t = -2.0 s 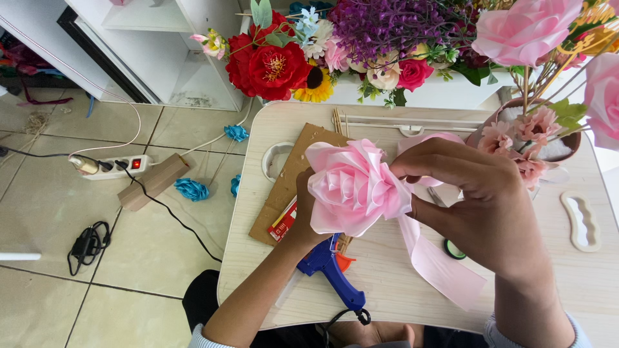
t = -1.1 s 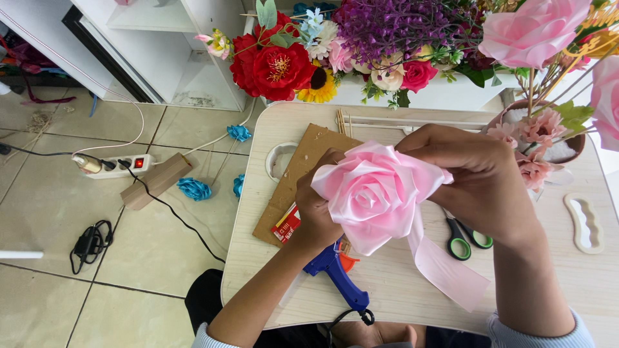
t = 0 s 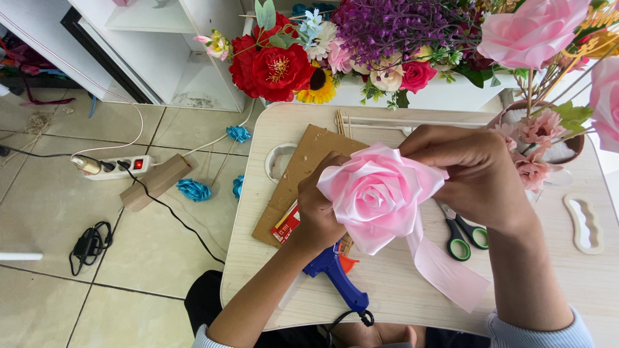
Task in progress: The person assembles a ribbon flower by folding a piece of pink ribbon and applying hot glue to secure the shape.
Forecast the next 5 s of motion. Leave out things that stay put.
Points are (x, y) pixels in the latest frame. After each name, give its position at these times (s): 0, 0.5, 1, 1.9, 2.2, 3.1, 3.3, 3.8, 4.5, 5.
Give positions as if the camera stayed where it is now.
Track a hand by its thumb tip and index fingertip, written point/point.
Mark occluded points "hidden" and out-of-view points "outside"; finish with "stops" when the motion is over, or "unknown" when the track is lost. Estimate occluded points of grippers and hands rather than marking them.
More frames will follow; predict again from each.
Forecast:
pink ribbon rose on a stick: (379, 197) (377, 195) (389, 183) (376, 176) (374, 175) (376, 174) (379, 177) (382, 177) (388, 177) (388, 172)
left hand: (373, 187)/(356, 186) (374, 190)/(353, 190) (372, 184)/(353, 138) (366, 177)/(349, 140) (373, 180)/(360, 139) (369, 174)/(358, 135) (374, 177)/(362, 135) (368, 172)/(364, 135) (352, 164)/(363, 136) (352, 170)/(369, 131)
right hand: (398, 185)/(389, 174) (400, 183)/(394, 180) (412, 164)/(408, 156) (422, 153)/(408, 141) (430, 152)/(421, 140) (427, 179)/(421, 150) (424, 178)/(415, 153) (427, 176)/(422, 149) (421, 176)/(420, 140) (419, 167)/(423, 145)

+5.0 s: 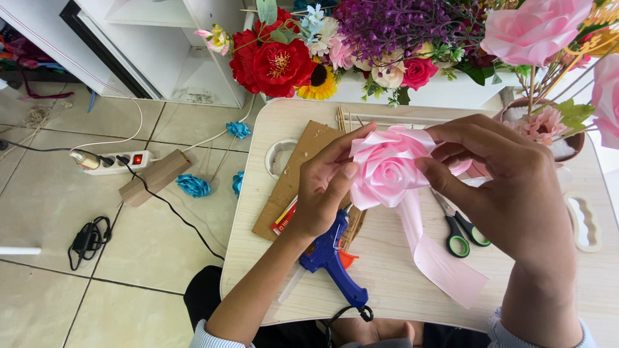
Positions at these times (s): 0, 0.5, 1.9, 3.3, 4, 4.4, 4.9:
pink ribbon rose on a stick: (391, 167) (389, 167) (387, 163) (394, 141) (400, 144) (404, 145) (389, 135)
left hand: (355, 165)/(371, 127) (358, 169)/(372, 127) (365, 174)/(371, 117) (354, 155)/(363, 121) (380, 169)/(371, 124) (378, 170)/(373, 126) (365, 162)/(360, 118)
right hand: (421, 163)/(426, 141) (419, 168)/(426, 143) (411, 165)/(419, 147) (431, 155)/(427, 130) (427, 134)/(428, 114) (435, 124)/(431, 113) (426, 152)/(414, 115)

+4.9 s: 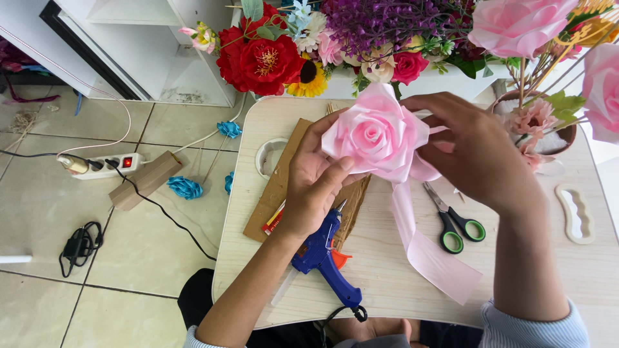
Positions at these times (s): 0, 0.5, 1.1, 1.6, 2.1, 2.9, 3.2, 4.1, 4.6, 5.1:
pink ribbon rose on a stick: (375, 133) (389, 131) (374, 145) (388, 141) (384, 181) (387, 187) stops
small cut piece of pink ribbon: hidden hidden hidden (304, 191) (304, 191) (306, 189) (317, 141) (324, 150) (313, 144) (316, 160)
blue hot glue gun: (319, 253) (319, 253) (319, 253) (319, 253) (319, 253) (319, 253) (319, 253) (319, 253) (320, 251) (346, 262)
left hand: (351, 162)/(346, 116) (361, 182)/(346, 112) (313, 197)/(337, 104) (283, 136)/(318, 102) (296, 197)/(294, 183) (297, 181)/(299, 184) (296, 133)/(295, 131) (312, 130)/(312, 99) (316, 140)/(321, 124) (314, 150)/(320, 135)
right hand: (415, 149)/(402, 112) (395, 135)/(392, 134) (372, 141)/(367, 128) (376, 144)/(370, 122) (376, 150)/(364, 150) (380, 158)/(368, 161) (371, 140)/(361, 130) (369, 202)/(376, 195) (334, 285)/(347, 263) (346, 296)/(354, 262)

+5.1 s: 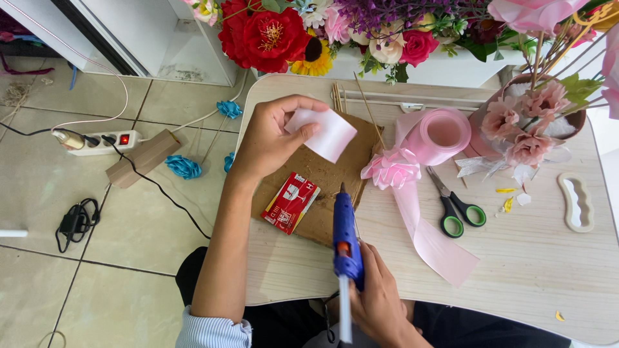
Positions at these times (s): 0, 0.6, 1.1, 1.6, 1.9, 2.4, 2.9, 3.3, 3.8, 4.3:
small cut piece of pink ribbon: (324, 132) (351, 185) (360, 198) (358, 200) stops
blue hot glue gun: (346, 242) (408, 277) (389, 269) (382, 258) (383, 256) (385, 255) (382, 253) stops
left hand: (320, 126)/(326, 110) (348, 182)/(357, 161) (356, 190)/(352, 182) (356, 196)/(359, 185) stops
right hand: (345, 275)/(354, 243) (388, 303)/(381, 272) (378, 295)/(370, 276) (374, 283)/(367, 287) (375, 281)/(366, 293) (375, 279)/(369, 285) stops

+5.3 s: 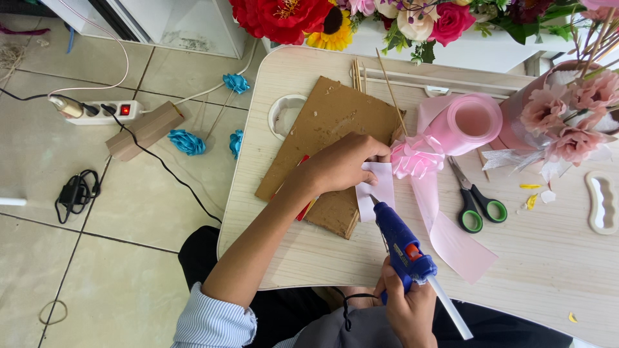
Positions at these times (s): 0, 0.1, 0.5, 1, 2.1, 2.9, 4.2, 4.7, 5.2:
small cut piece of pink ribbon: (376, 190) (376, 190) (376, 190) (375, 188) (401, 163) (405, 170) (411, 149) (431, 141) (439, 131)
blue hot glue gun: (402, 245) (405, 244) (399, 245) (412, 248) (344, 229) stops
left hand: (371, 185)/(376, 176) (371, 186)/(376, 176) (372, 185)/(375, 175) (372, 181)/(373, 174) (399, 137)/(399, 132) (412, 147)/(405, 144) (423, 158)/(416, 136) (429, 166)/(423, 132) (429, 157)/(424, 146)
right hand: (390, 268)/(380, 284) (390, 265)/(381, 274) (386, 268)/(379, 277) (394, 268)/(385, 272) (405, 222)/(426, 200) (440, 196)/(432, 186) (414, 176)/(438, 139) (432, 163)/(443, 151) (433, 157)/(436, 151)

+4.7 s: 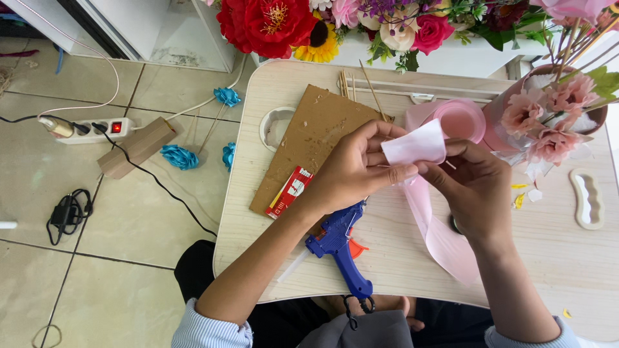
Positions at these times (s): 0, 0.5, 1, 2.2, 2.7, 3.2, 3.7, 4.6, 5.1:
small cut piece of pink ribbon: (415, 149) (422, 139) (420, 140) (416, 139) (421, 138) (420, 138) (422, 137) (402, 146) (359, 118)
left hand: (414, 173)/(406, 141) (414, 165)/(408, 154) (405, 166)/(407, 150) (403, 160)/(399, 167) (415, 159)/(407, 167) (411, 158)/(408, 164) (412, 157)/(408, 163) (411, 167)/(401, 158) (370, 126)/(367, 115)
right hand: (417, 170)/(427, 158) (418, 164)/(421, 158) (409, 161)/(418, 155) (418, 160)/(429, 146) (413, 161)/(418, 158) (408, 160)/(415, 157) (408, 163)/(416, 155) (418, 162)/(416, 157) (345, 283)/(371, 228)

